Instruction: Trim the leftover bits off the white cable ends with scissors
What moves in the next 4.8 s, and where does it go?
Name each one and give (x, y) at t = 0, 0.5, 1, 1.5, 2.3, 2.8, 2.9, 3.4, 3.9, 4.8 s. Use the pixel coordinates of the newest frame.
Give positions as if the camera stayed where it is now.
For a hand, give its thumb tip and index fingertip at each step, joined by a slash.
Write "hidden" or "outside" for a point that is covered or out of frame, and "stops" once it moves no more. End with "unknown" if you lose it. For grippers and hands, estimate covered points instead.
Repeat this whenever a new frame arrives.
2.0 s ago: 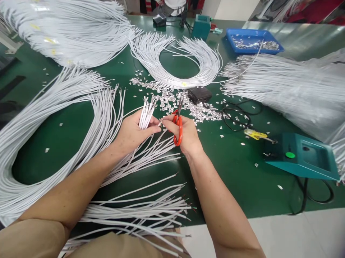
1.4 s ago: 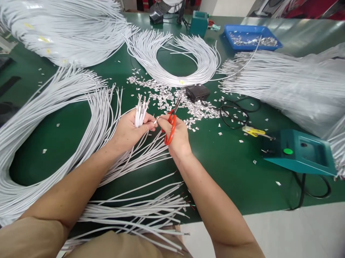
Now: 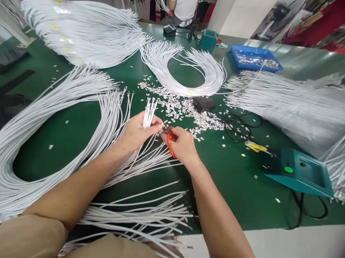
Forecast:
red-handled scissors: (170, 137) (169, 135) (184, 131) (178, 131) (172, 133) (172, 133) (172, 133) (182, 133) (186, 130) (180, 130)
left hand: (162, 127)/(158, 124) (162, 128)/(160, 125) (164, 129)/(161, 126) (165, 133)/(161, 131) (164, 127)/(156, 124) (164, 128)/(167, 122) (164, 128)/(168, 122) (165, 130)/(168, 121) (168, 132)/(170, 125) (165, 127)/(164, 117)
right hand: (163, 134)/(172, 142) (166, 134)/(171, 143) (170, 126)/(168, 126) (167, 128)/(168, 129) (173, 132)/(172, 137) (176, 130)/(177, 136) (176, 131)/(177, 137) (171, 127)/(172, 131) (174, 122)/(171, 132) (169, 126)/(170, 133)

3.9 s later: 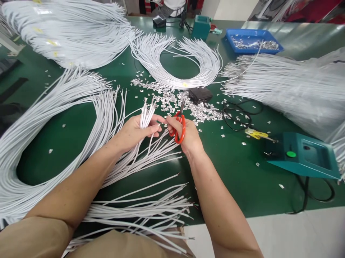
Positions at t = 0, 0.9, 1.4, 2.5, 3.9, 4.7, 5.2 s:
red-handled scissors: (180, 122) (175, 123) (180, 123) (169, 128) (179, 124) (175, 123) (172, 128)
left hand: (162, 126)/(164, 119) (158, 120)/(158, 111) (160, 121)/(160, 119) (157, 121)/(150, 120) (159, 125)/(152, 123) (163, 129)/(153, 129) (161, 125)/(162, 116)
right hand: (167, 115)/(166, 125) (163, 119)/(166, 127) (164, 117)/(167, 124) (165, 128)/(171, 134) (166, 121)/(165, 123) (163, 120)/(163, 122) (164, 124)/(166, 129)

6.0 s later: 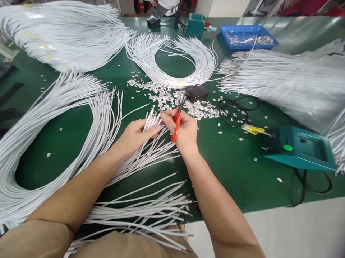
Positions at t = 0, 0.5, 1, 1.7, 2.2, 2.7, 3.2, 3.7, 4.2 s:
red-handled scissors: (178, 120) (174, 121) (164, 128) (164, 129) (173, 123) (173, 122) (172, 123) (180, 118) (172, 122)
small bunch of white cables: (149, 126) (141, 121) (139, 118) (138, 118) (141, 120) (142, 120) (140, 120) (145, 122) (142, 121)
left hand: (161, 126)/(158, 133) (159, 126)/(149, 122) (155, 122)/(147, 121) (154, 121)/(146, 120) (157, 124)/(149, 122) (158, 125)/(149, 124) (158, 126)/(149, 121) (157, 125)/(157, 120) (158, 126)/(151, 125)
right hand: (162, 115)/(163, 115) (159, 115)/(160, 125) (162, 127)/(167, 133) (163, 128)/(166, 134) (159, 120)/(159, 122) (157, 120)/(156, 121) (156, 120)/(157, 121) (169, 112)/(167, 114) (155, 120)/(157, 119)

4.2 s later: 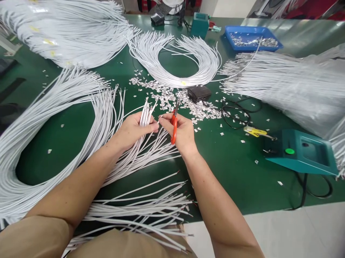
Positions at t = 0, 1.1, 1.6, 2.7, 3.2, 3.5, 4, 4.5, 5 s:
red-handled scissors: (175, 122) (164, 128) (165, 129) (182, 118) (179, 120) (177, 122) (168, 126) (167, 127) (166, 128)
right hand: (158, 119)/(160, 118) (161, 127)/(166, 134) (163, 127)/(167, 133) (171, 114)/(170, 117) (163, 114)/(165, 117) (159, 121)/(161, 123) (164, 127)/(172, 132) (165, 127)/(170, 133) (163, 127)/(169, 134)

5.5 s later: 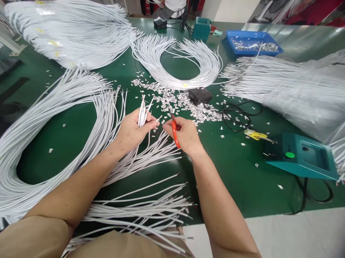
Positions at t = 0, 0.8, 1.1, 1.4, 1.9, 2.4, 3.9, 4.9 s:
red-handled scissors: (175, 128) (177, 123) (179, 124) (191, 119) (173, 125) (172, 127) (163, 129) (183, 120)
small bunch of white cables: (142, 119) (146, 121) (145, 121) (148, 120) (144, 119) (143, 120) (140, 117) (151, 123)
left hand: (157, 123)/(152, 121) (162, 126)/(150, 126) (162, 126)/(152, 125) (159, 123)/(158, 119) (159, 125)/(151, 122) (159, 125)/(149, 123) (156, 123)/(150, 120) (163, 128)/(162, 126)
right hand: (163, 127)/(165, 130) (163, 119)/(164, 121) (164, 115)/(165, 123) (180, 111)/(178, 113) (163, 122)/(160, 123) (159, 125)/(160, 130) (163, 128)/(167, 134) (173, 115)/(172, 118)

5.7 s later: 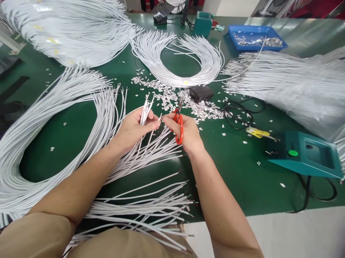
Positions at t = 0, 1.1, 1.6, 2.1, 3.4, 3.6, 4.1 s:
red-handled scissors: (179, 122) (177, 123) (178, 121) (186, 118) (167, 127) stops
small bunch of white cables: (144, 118) (144, 118) (146, 121) (153, 121) (145, 118) stops
left hand: (161, 124)/(153, 120) (158, 123)/(153, 121) (162, 124)/(153, 124) (164, 121)/(165, 123) (160, 124)/(158, 117) stops
right hand: (163, 120)/(163, 121) (165, 120)/(164, 122) (163, 121)/(162, 121) (174, 111)/(171, 111) (162, 127)/(170, 133) stops

